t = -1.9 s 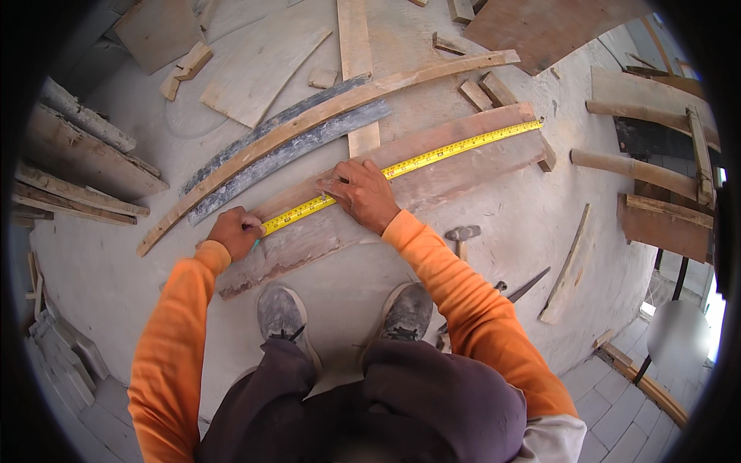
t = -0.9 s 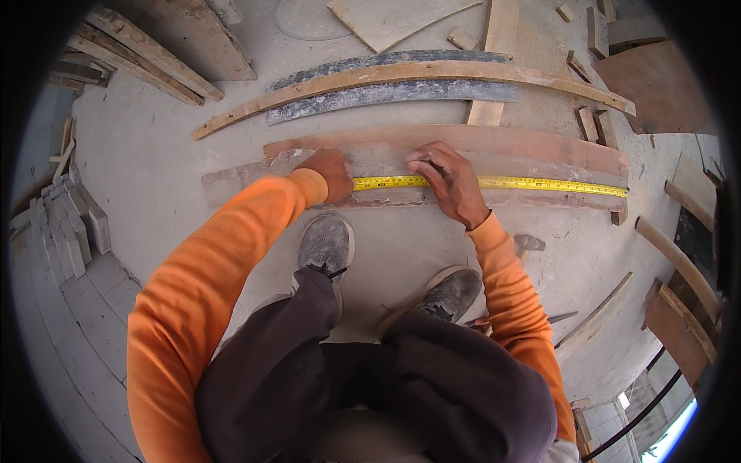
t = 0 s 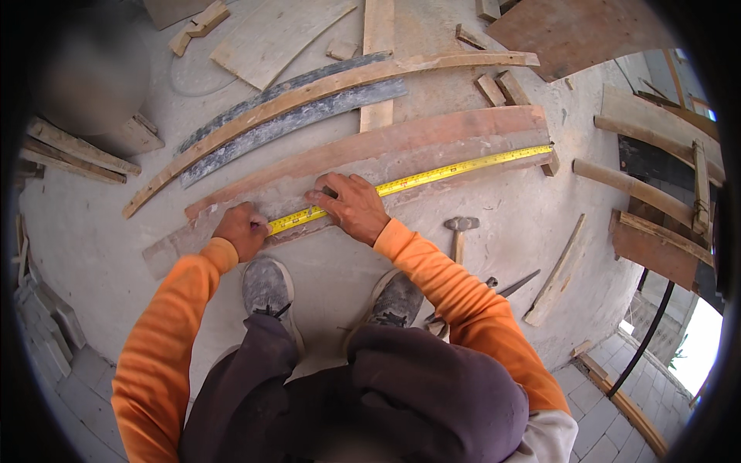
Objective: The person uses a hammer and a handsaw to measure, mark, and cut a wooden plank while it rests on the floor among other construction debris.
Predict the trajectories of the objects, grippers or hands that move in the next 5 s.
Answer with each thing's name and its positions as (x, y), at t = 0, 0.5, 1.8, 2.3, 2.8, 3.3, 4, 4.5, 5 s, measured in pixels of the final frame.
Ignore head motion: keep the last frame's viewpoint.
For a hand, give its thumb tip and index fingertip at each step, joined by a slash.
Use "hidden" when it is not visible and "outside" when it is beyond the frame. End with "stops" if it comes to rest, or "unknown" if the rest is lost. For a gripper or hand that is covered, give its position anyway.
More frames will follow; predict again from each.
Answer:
teal and pink tape measure with yellow blade: (391, 188) (390, 189) (395, 191) (396, 192) (395, 194) (317, 219) (307, 224) (299, 225) (297, 225)
small metal nail: (328, 191) (328, 190) (334, 193) (335, 190) (332, 191) (337, 191) (318, 202) (318, 209) (317, 210)
right hand: (325, 207)/(312, 199) (323, 209)/(309, 198) (331, 208)/(315, 197) (331, 206)/(317, 193) (328, 206)/(315, 196) (331, 205)/(317, 195) (310, 210)/(307, 205) stops

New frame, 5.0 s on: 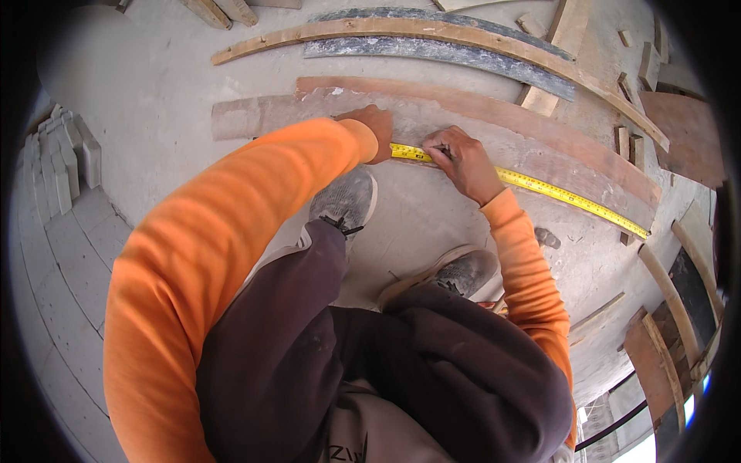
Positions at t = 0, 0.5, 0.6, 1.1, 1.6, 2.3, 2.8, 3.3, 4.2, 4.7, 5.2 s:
teal and pink tape measure with yellow blade: (411, 153) (412, 153) (411, 154) (414, 154) (411, 155) (470, 125) (476, 115) (473, 115) (424, 108) stops
small metal nail: (442, 149) (442, 149) (442, 147) (442, 146) (440, 148) (521, 119) hidden hidden (458, 100) stops
left hand: (385, 149)/(376, 130) (386, 149)/(376, 134) (386, 150)/(375, 135) (385, 151)/(375, 139) (384, 150)/(373, 140) (399, 113)/(376, 118) (392, 97)/(371, 90) (391, 98)/(372, 92) (397, 101)/(380, 95) stops
right hand: (431, 151)/(433, 146) (431, 150)/(433, 144) (432, 149)/(433, 144) (432, 148)/(433, 143) (430, 150)/(432, 146) (510, 117)/(516, 115) (498, 103)/(504, 103) (496, 103)/(503, 103) (442, 98)/(444, 94) stops

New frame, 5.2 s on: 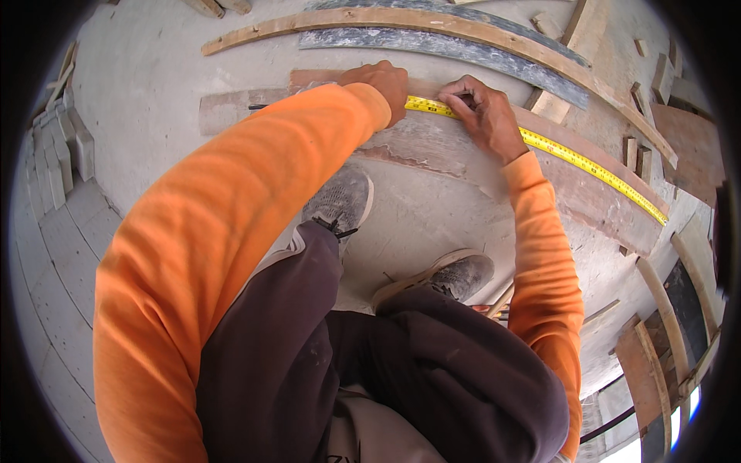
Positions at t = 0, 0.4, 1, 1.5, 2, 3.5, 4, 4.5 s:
teal and pink tape measure with yellow blade: (428, 106) (427, 104) (430, 104) (429, 105) (429, 103) (480, 157) (489, 251) (495, 269)
small metal nail: (463, 98) (460, 94) (461, 96) (461, 96) (461, 96) (611, 231) hidden hidden
left hand: (402, 98)/(386, 91) (402, 98)/(385, 90) (401, 98)/(387, 90) (401, 97)/(388, 89) (400, 98)/(387, 91) (396, 139)/(378, 145) (394, 227)/(381, 226) (408, 247)/(412, 233)
right hand: (447, 97)/(448, 94) (445, 94)/(450, 91) (444, 96)/(448, 93) (445, 95)/(449, 92) (445, 95)/(448, 93) (614, 228)/(618, 217) (600, 275)/(594, 258) (586, 283)/(581, 270)

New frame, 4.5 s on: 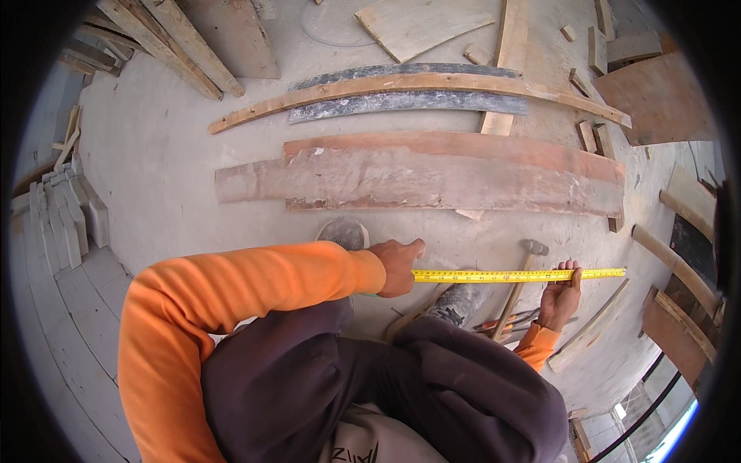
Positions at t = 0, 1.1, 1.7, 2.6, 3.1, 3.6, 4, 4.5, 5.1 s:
teal and pink tape measure with yellow blade: (486, 277) (388, 290) (502, 283) (520, 363) stops
wide reddish-brown plywood plank: (428, 171) (428, 171) (428, 171) (462, 169) (501, 174) (519, 181) (523, 181) (519, 178) (523, 169)
small metal nail: hidden hidden hidden hidden hidden hidden hidden (541, 339) (568, 347)
left hand: (405, 275)/(407, 264) (393, 255)/(387, 255) (493, 250)/(478, 242) (349, 136)/(334, 139) (450, 125)/(438, 124) (462, 151)/(463, 123) (451, 166)/(469, 127) (458, 202)/(481, 128) (443, 182)/(486, 120)
right hand: (582, 270)/(574, 260) (416, 251)/(406, 266) (507, 273)/(488, 256) (526, 332)/(534, 328) (536, 339)/(545, 340) (546, 321)/(549, 312) (541, 327)/(546, 321) (530, 337)/(537, 340) (496, 295)/(508, 293)

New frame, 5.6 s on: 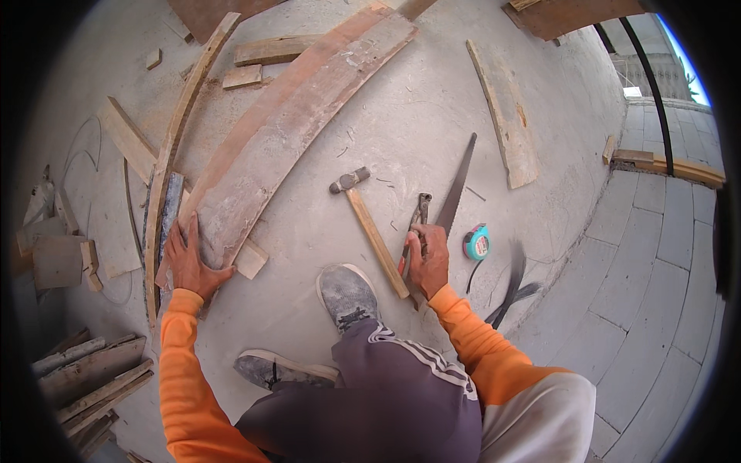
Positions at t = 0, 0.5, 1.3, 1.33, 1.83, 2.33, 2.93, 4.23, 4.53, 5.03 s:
wide reddish-brown plywood plank: (269, 137) (269, 137) (269, 137) (269, 137) (269, 137) (269, 137) (233, 168) (243, 161) stops
handsaw with wooden handle: (449, 208) (441, 221) (463, 192) (451, 181) (351, 159) (329, 183) (265, 209) (230, 210) stops
long narrow wooden strip: (171, 139) (171, 139) (171, 139) (171, 139) (129, 224) (103, 219) (107, 264) stops
blue-grey cement-stained board: (170, 208) (170, 208) (170, 208) (170, 208) (155, 267) (108, 212) (117, 264) stops
left hand: (225, 271)/(190, 213) (224, 271)/(189, 213) (247, 256)/(213, 203) (248, 256)/(214, 203) (200, 215)/(147, 198) (135, 215)/(106, 212) (173, 200)/(170, 225) (214, 179)/(175, 181) stops
right hand: (413, 239)/(418, 227) (420, 258)/(433, 258) (476, 270)/(487, 244) (472, 266)/(482, 238) (428, 244)/(427, 219) (403, 259)/(402, 232) (332, 263)/(325, 244) (282, 255)/(278, 234) stops

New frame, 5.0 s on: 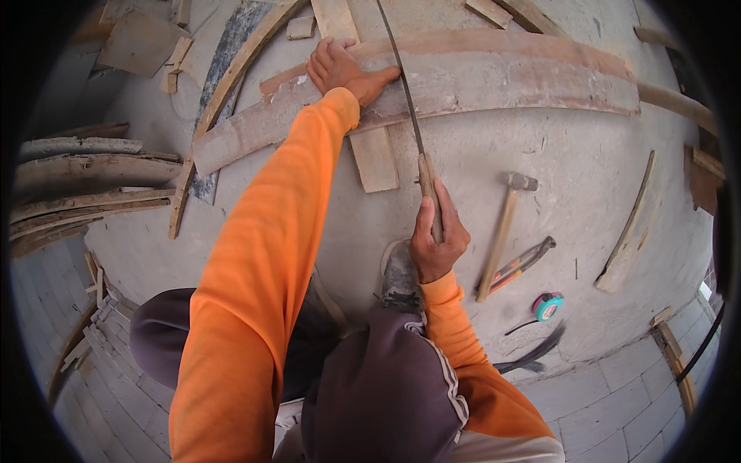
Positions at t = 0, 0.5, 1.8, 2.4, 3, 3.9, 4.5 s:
right hand: (427, 199)/(441, 179) (426, 194)/(439, 173) (434, 205)/(445, 186) (429, 191)/(440, 171) (428, 185)/(440, 166) (421, 174)/(433, 154) (426, 196)/(438, 177)

